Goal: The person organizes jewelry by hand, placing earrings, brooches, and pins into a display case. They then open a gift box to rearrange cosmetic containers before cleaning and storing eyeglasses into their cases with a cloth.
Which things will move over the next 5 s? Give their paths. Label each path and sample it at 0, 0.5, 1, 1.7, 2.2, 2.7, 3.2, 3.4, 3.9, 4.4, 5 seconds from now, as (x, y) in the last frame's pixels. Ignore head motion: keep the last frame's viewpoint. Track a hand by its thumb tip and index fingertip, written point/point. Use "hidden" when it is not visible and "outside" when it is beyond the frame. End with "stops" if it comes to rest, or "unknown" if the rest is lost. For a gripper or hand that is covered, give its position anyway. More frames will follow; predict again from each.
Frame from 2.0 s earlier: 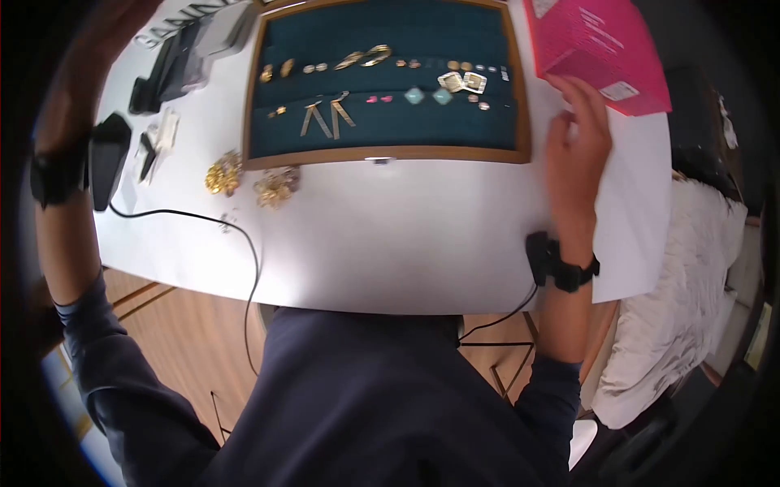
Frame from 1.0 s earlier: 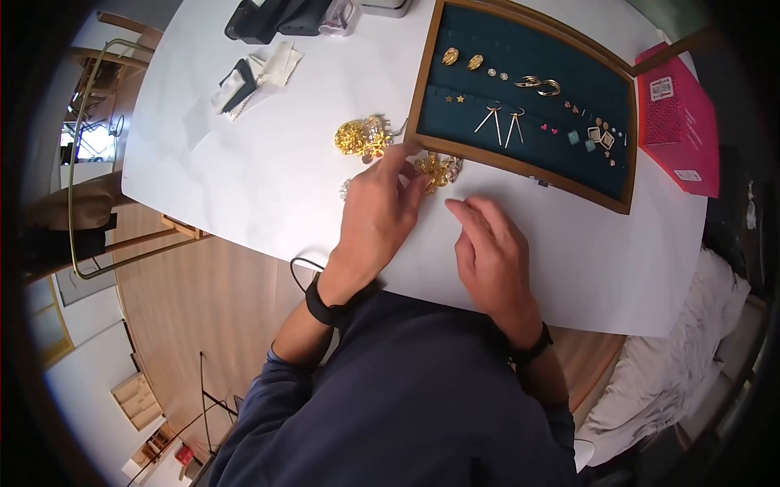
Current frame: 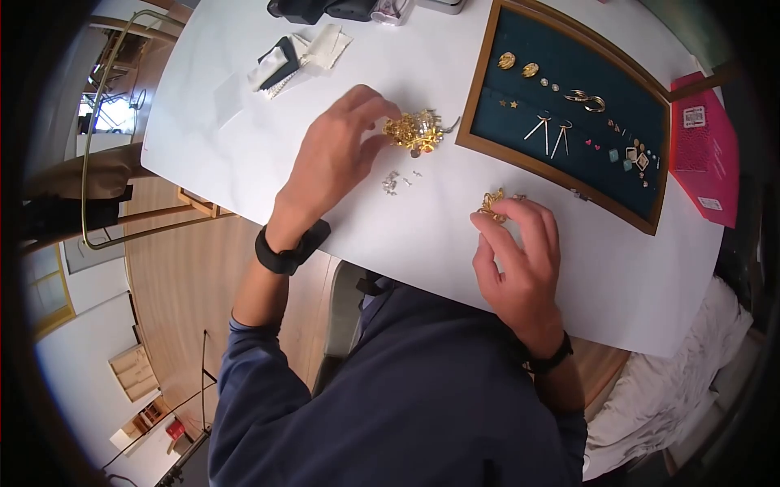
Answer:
bunch of tiny silver earring pieces: (392, 183) hidden hidden hidden hidden (447, 245) (443, 244) (441, 245) (443, 239) (466, 253) (464, 251)
left hand: (386, 135)/(392, 118) (400, 202)/(404, 159) (414, 199)/(420, 189) (399, 215)/(413, 201) (441, 258)/(462, 249) (418, 199)/(414, 184) (412, 192)/(422, 182) (405, 193)/(417, 180) (417, 236)/(444, 224) (378, 191)/(373, 159) (400, 193)/(399, 182)
right hand: (492, 236)/(482, 217) (433, 249)/(408, 255) (436, 238)/(407, 235) (433, 219)/(402, 226) (444, 219)/(420, 223) (460, 230)/(440, 237) (458, 228)/(437, 236) (458, 225)/(434, 232) (460, 220)/(431, 220) (480, 237)/(466, 249) (480, 238)/(455, 242)

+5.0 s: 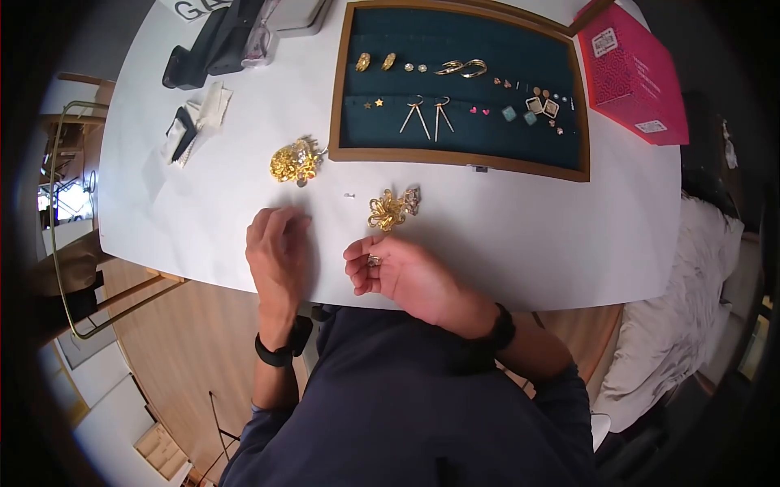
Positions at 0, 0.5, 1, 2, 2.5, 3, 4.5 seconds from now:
left hand: (298, 223)/(293, 214) (288, 230)/(293, 217) (336, 254)/(335, 247) (363, 274)/(374, 259) (326, 143)/(319, 107) (411, 48)/(407, 42) outside
right hand: (372, 245)/(350, 256) (370, 241)/(341, 251) (375, 238)/(350, 247) (383, 245)/(357, 259) (436, 247)/(448, 276) (544, 239)/(549, 272) (555, 240)/(557, 272)

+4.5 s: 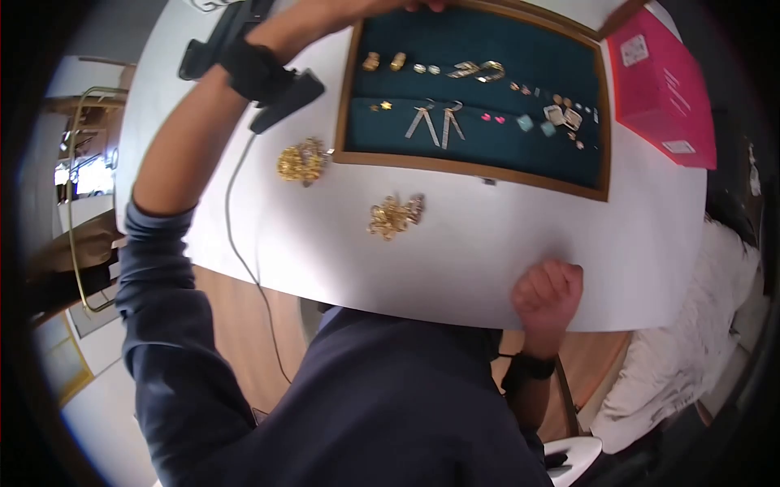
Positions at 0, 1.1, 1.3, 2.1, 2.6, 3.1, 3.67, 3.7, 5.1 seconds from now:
chunky gold hoop earring: (370, 62) (370, 62) (370, 62) (370, 62) (370, 62) (372, 60) (371, 59) (371, 55) (483, 40)
left hand: outside (466, 40)/(444, 40) (430, 32)/(420, 31) (363, 65)/(376, 46) (363, 57)/(371, 47) (374, 78)/(377, 50) (370, 73)/(379, 47) (371, 71)/(378, 45) (463, 69)/(461, 67)

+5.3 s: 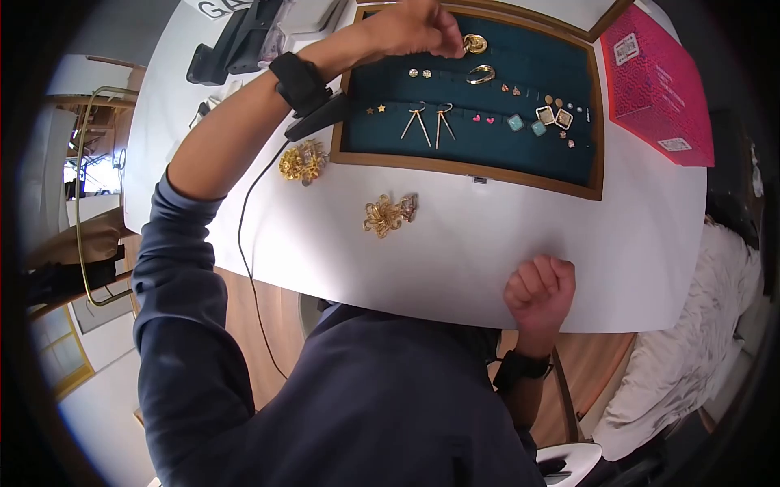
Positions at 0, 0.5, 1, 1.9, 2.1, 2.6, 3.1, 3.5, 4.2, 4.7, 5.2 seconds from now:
elongated gold loop earring: (464, 49) (377, 59) (381, 65) (380, 68) (380, 69) (380, 69) (380, 69) (380, 68) (383, 62) (378, 69) (377, 67)
elongated gold loop earring: (480, 74) (480, 74) (480, 74) (480, 74) (483, 77) (475, 23) (408, 38) (416, 53) (399, 55) (397, 65) (398, 66)
left hand: (445, 50)/(452, 51) (365, 61)/(369, 61) (369, 66)/(377, 68) (488, 75)/(484, 60) (480, 81)/(479, 65) (464, 31)/(478, 17) (398, 50)/(402, 27) (368, 78)/(379, 58) (364, 55)/(373, 53) (365, 60)/(375, 57) (362, 76)/(376, 58)
right hand: (553, 258)/(553, 291) (553, 257)/(552, 290) (554, 257)/(553, 290) (554, 257)/(553, 290) (553, 258)/(552, 291) (560, 141)/(535, 164) (419, 32)/(424, 50) (416, 35)/(426, 48) (400, 43)/(410, 45) (407, 42)/(425, 65) (437, 34)/(440, 54)

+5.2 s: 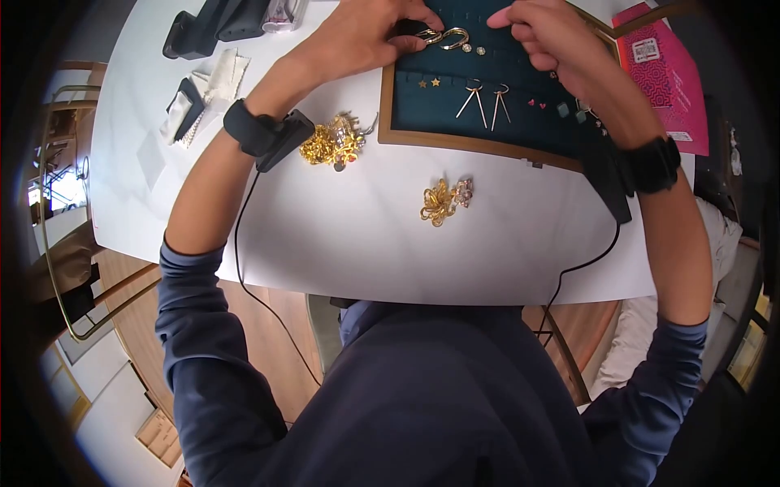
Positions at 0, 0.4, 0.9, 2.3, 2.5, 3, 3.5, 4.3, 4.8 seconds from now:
chunky gold hoop earring: (524, 28) (524, 28) (524, 28) (524, 28) (524, 28) (524, 28) (526, 29) (503, 5) (493, 1)
left hand: (417, 43)/(435, 26) (418, 47)/(436, 19) (454, 45)/(472, 23) (434, 53)/(456, 7) (427, 47)/(443, 9) (457, 13)/(460, 5) (532, 35)/(541, 30) (503, 13)/(517, 7) (510, 11)/(510, 3)
right hand: (505, 13)/(501, 33) (611, 142)/(593, 147) (611, 248)/(608, 252) (614, 250)/(610, 255) (614, 250)/(611, 256) (613, 245)/(612, 241) (613, 244)/(611, 241) (618, 241)/(614, 224) (624, 229)/(602, 193)

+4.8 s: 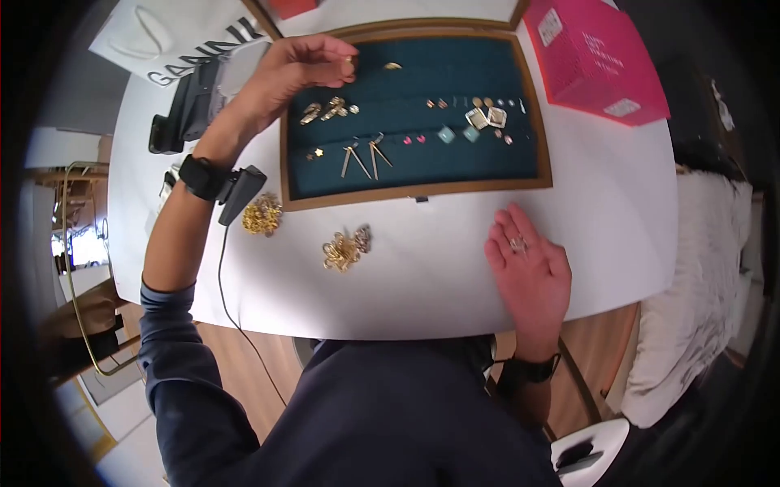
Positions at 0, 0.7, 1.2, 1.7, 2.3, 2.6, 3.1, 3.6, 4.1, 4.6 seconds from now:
bunch of tiny silver earring pieces: (518, 245) (523, 254) stops
chunky gold hoop earring: (349, 60) (380, 85) (380, 84) (374, 89) (368, 90) (373, 97) (372, 104) stops
left hand: (346, 69)/(355, 57) (376, 93)/(381, 81) (371, 91)/(377, 82) (364, 99)/(370, 88) (359, 100)/(363, 91) (368, 106)/(374, 99) (361, 101)/(375, 99) (368, 99)/(389, 91) (358, 85)/(379, 71) (381, 64)/(392, 60)
right hand: (549, 239)/(511, 207) (545, 250)/(523, 222) (543, 252)/(523, 224) (545, 253)/(525, 225) stops

